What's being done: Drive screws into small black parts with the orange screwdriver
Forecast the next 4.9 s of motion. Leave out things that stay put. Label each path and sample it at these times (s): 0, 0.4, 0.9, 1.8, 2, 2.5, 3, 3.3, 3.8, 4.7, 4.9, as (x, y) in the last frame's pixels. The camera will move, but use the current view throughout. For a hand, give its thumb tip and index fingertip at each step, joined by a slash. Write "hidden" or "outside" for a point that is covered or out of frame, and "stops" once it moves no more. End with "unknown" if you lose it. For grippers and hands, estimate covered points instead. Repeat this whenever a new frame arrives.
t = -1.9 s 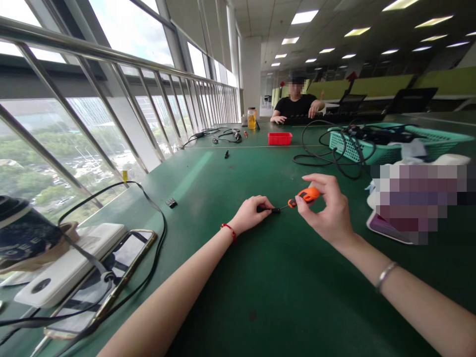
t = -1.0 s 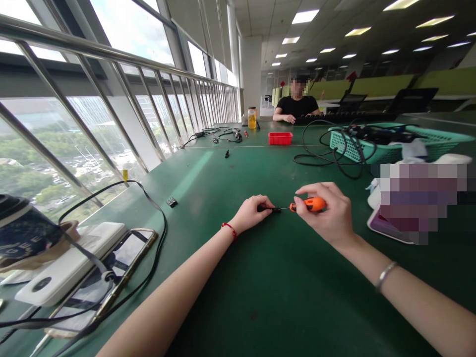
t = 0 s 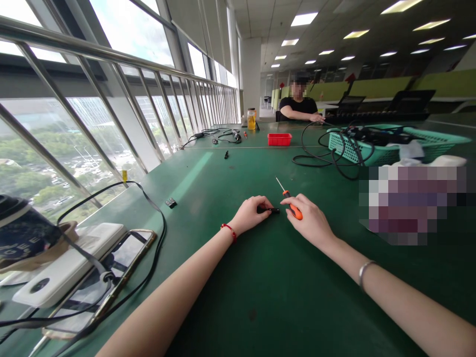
orange and black screwdriver: (292, 205) (286, 207) (286, 207) (287, 205) (285, 207) (288, 211) (301, 200) (302, 200) (299, 202) stops
small black part: (269, 209) (272, 212) (272, 212) (275, 210) (277, 214) (277, 218) (276, 215) (261, 212) (194, 212) stops
left hand: (269, 213)/(271, 212) (274, 216)/(273, 215) (275, 216)/(273, 215) (275, 213)/(272, 211) (277, 217)/(274, 215) (275, 221)/(275, 219) (273, 221)/(274, 221) (260, 218)/(259, 218) (193, 211)/(189, 212) stops
right hand: (288, 210)/(282, 205) (282, 216)/(281, 214) (282, 217)/(280, 215) (280, 217)/(279, 208) (280, 219)/(277, 211) (284, 220)/(281, 218) (298, 203)/(292, 206) (299, 202)/(291, 207) (297, 205)/(290, 209) stops

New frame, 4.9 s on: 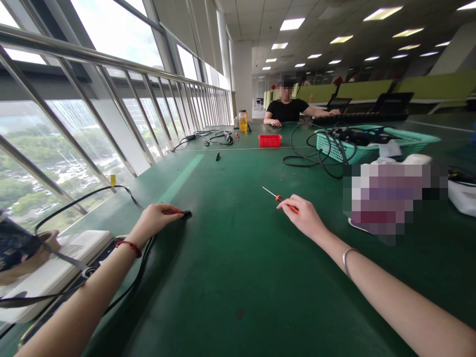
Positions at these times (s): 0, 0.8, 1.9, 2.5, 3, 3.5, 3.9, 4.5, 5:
orange and black screwdriver: (286, 203) (290, 201) (272, 180) (276, 181) (279, 180) (274, 182) (273, 182) (274, 184) (270, 184)
small black part: (185, 214) (253, 203) stops
left hand: (185, 215)/(181, 215) (254, 206)/(256, 205) stops
right hand: (284, 205)/(278, 210) (285, 206)/(281, 200) (265, 181)/(273, 180) (270, 180)/(277, 180) (273, 178)/(280, 178) (266, 182)/(273, 180) (266, 184)/(273, 182) (266, 176)/(272, 184) (261, 180)/(269, 179)

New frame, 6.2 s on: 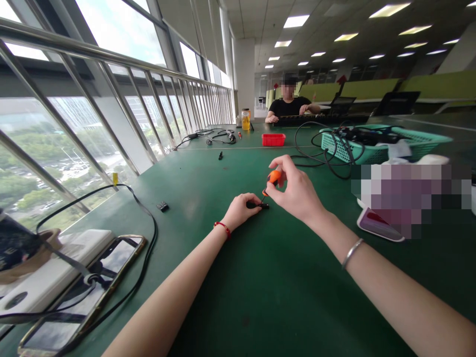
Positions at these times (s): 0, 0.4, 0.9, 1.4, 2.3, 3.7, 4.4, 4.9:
orange and black screwdriver: (273, 180) (271, 181) (273, 182) (273, 185) (276, 188) hidden hidden (293, 183)
right hand: (269, 185)/(270, 171) (267, 186)/(268, 173) (267, 186)/(268, 173) (264, 185)/(266, 178) (263, 185)/(267, 182) unknown

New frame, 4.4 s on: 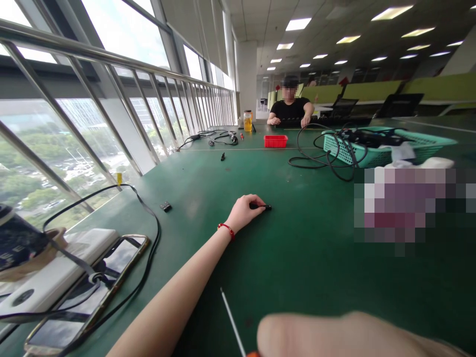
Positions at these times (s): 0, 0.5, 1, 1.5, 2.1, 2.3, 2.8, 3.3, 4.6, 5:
orange and black screwdriver: hidden (296, 185) (296, 185) (291, 183) (287, 178) (287, 175) (288, 176) (287, 179) (290, 187) (291, 190)

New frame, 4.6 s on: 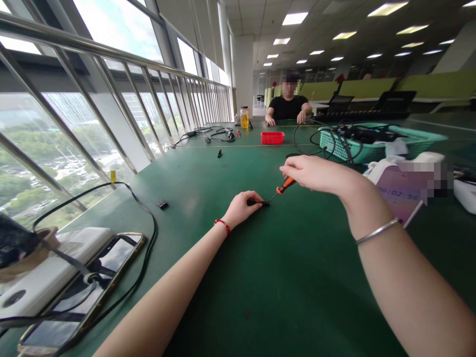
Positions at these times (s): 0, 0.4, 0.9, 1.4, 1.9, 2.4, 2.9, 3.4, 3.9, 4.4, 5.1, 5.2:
orange and black screwdriver: (287, 182) (288, 185) (287, 177) (290, 180) (285, 175) (278, 176) (295, 188) (319, 225) (315, 217) (313, 221) (309, 225) (307, 222)
small black part: (259, 202) (258, 202) (259, 203) (259, 203) (259, 202) (259, 203) (262, 212) (264, 227) stops
left hand: (261, 206)/(262, 205) (261, 205)/(262, 205) (261, 205)/(262, 205) (262, 205)/(263, 205) (262, 206)/(263, 205) (261, 206)/(263, 205) (263, 217)/(266, 215) (267, 231)/(269, 228) (264, 227)/(266, 224) stops
right hand: (281, 170)/(287, 178) (283, 174)/(287, 184) (285, 175)/(285, 171) (286, 178)/(284, 173) (280, 176)/(282, 168) (271, 175)/(275, 174) (286, 182)/(294, 181) (307, 217)/(316, 224) (310, 214)/(312, 208) (307, 217)/(313, 205) (302, 223)/(307, 208) (302, 227)/(306, 207)

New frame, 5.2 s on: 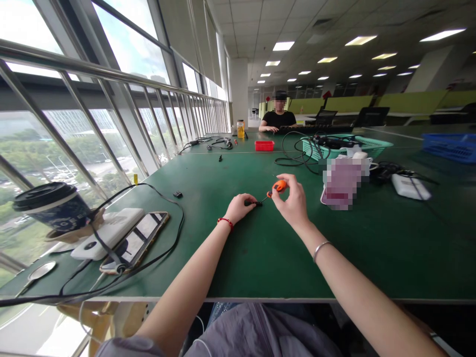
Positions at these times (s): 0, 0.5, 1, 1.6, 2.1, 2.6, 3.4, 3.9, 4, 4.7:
orange and black screwdriver: (277, 188) (278, 193) (277, 196) (293, 187) (270, 197) (265, 201) stops
right hand: (274, 191)/(276, 180) (271, 190)/(273, 188) (270, 192)/(270, 198) (291, 179)/(290, 186) (272, 200)/(267, 197) (264, 208)/(262, 205) stops

